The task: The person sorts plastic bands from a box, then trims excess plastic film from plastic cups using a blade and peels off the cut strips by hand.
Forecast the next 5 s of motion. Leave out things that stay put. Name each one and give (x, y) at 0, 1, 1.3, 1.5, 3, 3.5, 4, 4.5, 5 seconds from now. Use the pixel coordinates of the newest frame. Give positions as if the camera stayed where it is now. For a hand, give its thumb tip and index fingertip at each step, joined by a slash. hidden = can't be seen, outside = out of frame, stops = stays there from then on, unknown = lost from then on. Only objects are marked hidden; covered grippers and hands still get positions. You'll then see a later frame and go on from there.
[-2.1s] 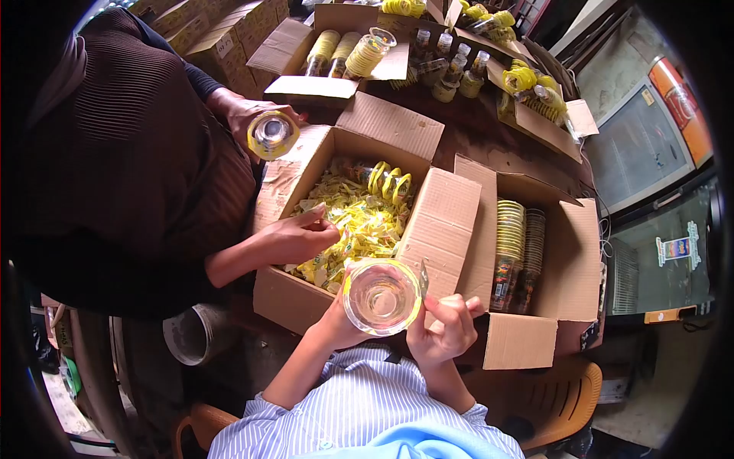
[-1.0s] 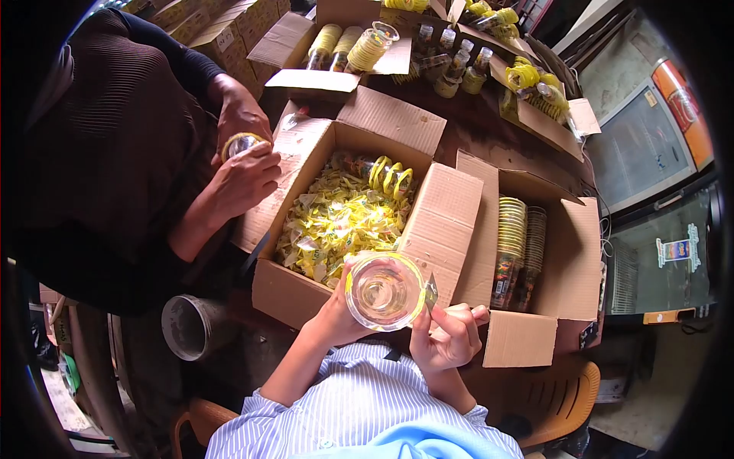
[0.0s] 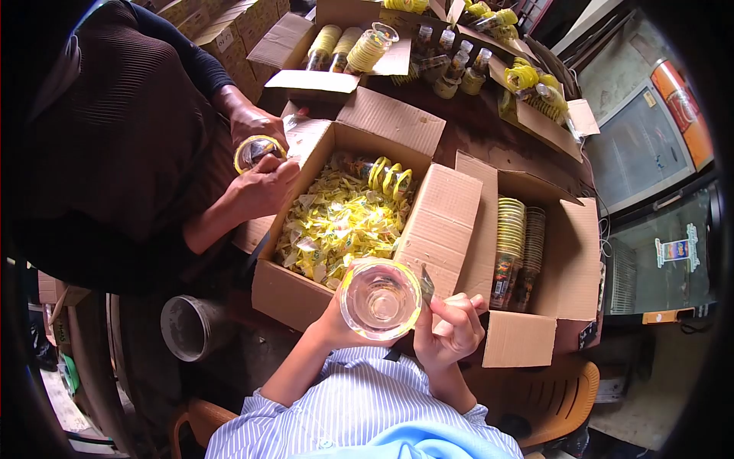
clear plastic cup with yellow rim: (381, 299) (378, 299) (378, 301) (377, 303) (375, 295) (377, 302) (380, 310) (353, 272) (364, 281)
flat metal cutter blade: (427, 287) (424, 284) (420, 283) (416, 282) (416, 279) (413, 273) stops
left hand: (400, 341)/(392, 274) (390, 333)/(380, 264) (385, 337)/(388, 278) (382, 340)/(388, 283) (385, 325)/(384, 273) (390, 335)/(392, 281) (374, 345)/(368, 265) (365, 298)/(364, 242) (390, 320)/(368, 250)
right hand: (420, 302)/(430, 304) (417, 297)/(427, 302) (417, 295)/(425, 298) (416, 296)/(424, 299) (416, 292)/(425, 294) (413, 289)/(419, 292) (408, 289)/(413, 290) (404, 287)/(412, 291) (401, 292)/(408, 294)

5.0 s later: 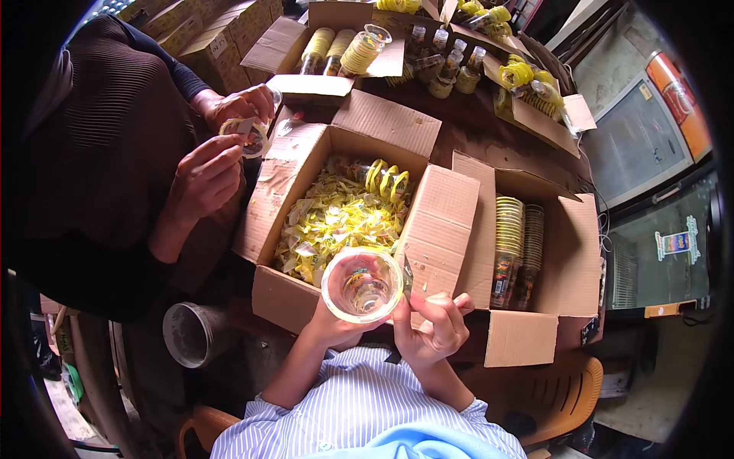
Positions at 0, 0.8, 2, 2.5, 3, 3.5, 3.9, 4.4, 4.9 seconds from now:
clear plastic cup with yellow rim: (362, 286) (364, 287) (367, 292) (377, 298) (369, 293) (361, 286) (368, 299) (369, 287) (370, 299)
flat metal cutter blade: (407, 279) (415, 287) (410, 282) (428, 280) (437, 261) (419, 288) (409, 304) stops
left hand: (389, 324)/(365, 255) (388, 326)/(370, 256) (396, 321)/(384, 275) (393, 321)/(384, 274) (391, 314)/(366, 258) (379, 304)/(343, 258) (380, 294)/(348, 278) (385, 295)/(353, 258) (390, 308)/(360, 267)
right hand: (400, 296)/(407, 299) (406, 302)/(416, 305) (406, 294)/(413, 299) (422, 292)/(432, 296) (435, 280)/(441, 276) (408, 297)/(412, 287) (390, 298)/(401, 281) (403, 264)/(405, 254) (389, 278)/(390, 268)

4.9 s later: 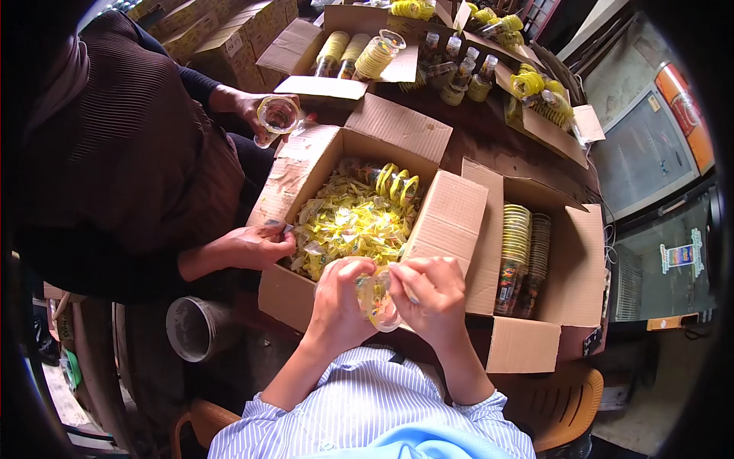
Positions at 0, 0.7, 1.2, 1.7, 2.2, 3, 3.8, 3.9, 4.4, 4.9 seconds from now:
clear plastic cup with yellow rim: (377, 297) (371, 287) (355, 283) (362, 283) (358, 290) (369, 290) (368, 306) stops
flat metal cutter blade: (414, 306) (414, 306) (414, 306) (414, 306) (414, 306) (414, 306) (414, 306) (414, 306) (431, 321) (436, 324)
left hand: (396, 308)/(369, 265) (385, 287)/(365, 257) (363, 277)/(326, 248) (389, 307)/(340, 256) (375, 327)/(360, 254) (375, 318)/(359, 279) (367, 320)/(360, 298) (366, 322)/(364, 295) (365, 312)/(377, 293) (370, 303)/(376, 285)
right hand: (397, 277)/(398, 267) (390, 263)/(394, 260) (432, 252)/(434, 243) (420, 333)/(407, 300) (405, 339)/(414, 312) (422, 328)/(424, 314) (446, 337)/(469, 314) (437, 329)/(467, 310) (453, 323)/(472, 307) (452, 335)/(456, 316)

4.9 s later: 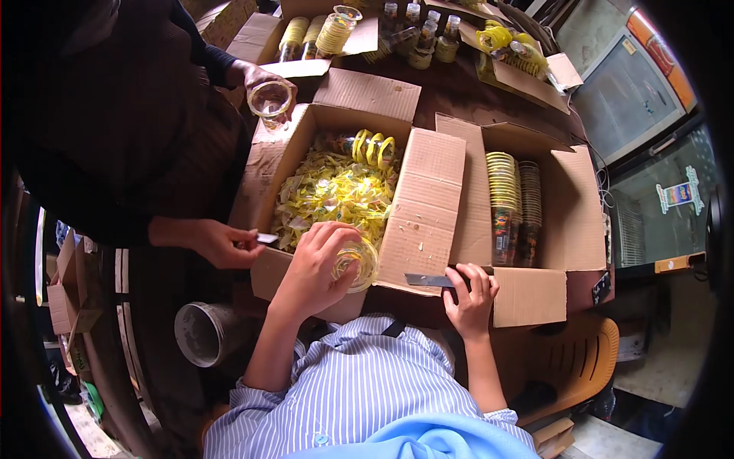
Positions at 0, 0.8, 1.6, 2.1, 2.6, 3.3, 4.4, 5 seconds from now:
clear plastic cup with yellow rim: (353, 265) (365, 264) (367, 265) (378, 278) (363, 250) (364, 267) (367, 264) (370, 263)
flat metal cutter blade: (431, 280) (425, 259) (422, 281) (408, 286) (441, 262) (408, 278) (393, 270) (392, 272)
left hand: (353, 262)/(355, 241) (387, 289)/(368, 236) (378, 300)/(368, 190) (382, 315)/(399, 202) (383, 277)/(369, 235) (379, 262)/(372, 259) stops
right hand: (450, 290)/(450, 269) (438, 278)/(440, 272) (451, 293)/(441, 285) (443, 293)/(431, 284) (459, 274)/(458, 270) (424, 294)/(424, 288) (411, 301)/(405, 279) (410, 297)/(402, 278)

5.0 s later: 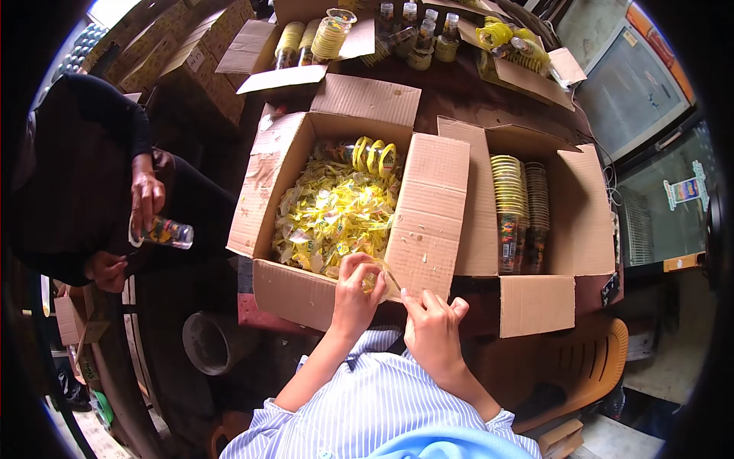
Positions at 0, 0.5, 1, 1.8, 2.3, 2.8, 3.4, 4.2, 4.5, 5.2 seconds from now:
clear plastic cup with yellow rim: (372, 279) (370, 278) (368, 279) (362, 285) (359, 286) (360, 289) (364, 291) (360, 291) (355, 289) (388, 276)
flat metal cutter blade: (396, 283) (395, 287) (403, 262) (387, 267) (385, 267) (385, 270) (393, 271) (381, 227) (411, 216) (425, 209)
left hand: (383, 276)/(377, 273) (378, 274)/(372, 272) (370, 274)/(364, 271) (338, 250)/(346, 255) (344, 250)/(345, 245) (342, 246)/(345, 241) (343, 260)/(321, 229) (358, 292)/(313, 239) (348, 278)/(315, 232) (368, 307)/(368, 250)
right hand: (412, 313)/(404, 294) (410, 316)/(404, 298) (408, 278)/(411, 256) (392, 282)/(396, 254) (391, 285)/(395, 256) (392, 285)/(396, 256) (399, 289)/(404, 260) (392, 238)/(392, 208) (416, 232)/(418, 202) (456, 262)/(436, 217)

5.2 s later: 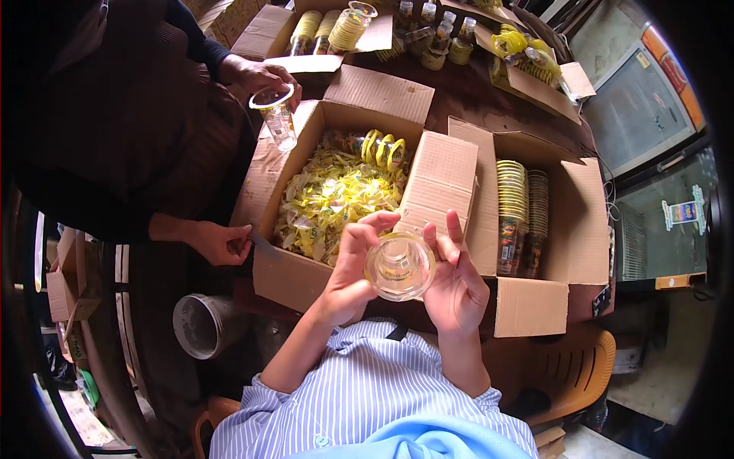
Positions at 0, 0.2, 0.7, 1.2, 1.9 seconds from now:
clear plastic cup with yellow rim: (400, 265) (410, 266) (402, 271) (350, 247) (354, 265)
flat metal cutter blade: (436, 204) (441, 203) (453, 198) (380, 244) (350, 231)
left hand: (378, 294)/(383, 238) (387, 304)/(400, 274) (398, 296)/(397, 295) (359, 263)/(359, 263) (360, 277)/(355, 273)
right hand: (466, 256)/(448, 212) (477, 250)/(463, 209) (458, 229)/(445, 207) (385, 267)/(397, 232) (359, 244)/(367, 214)

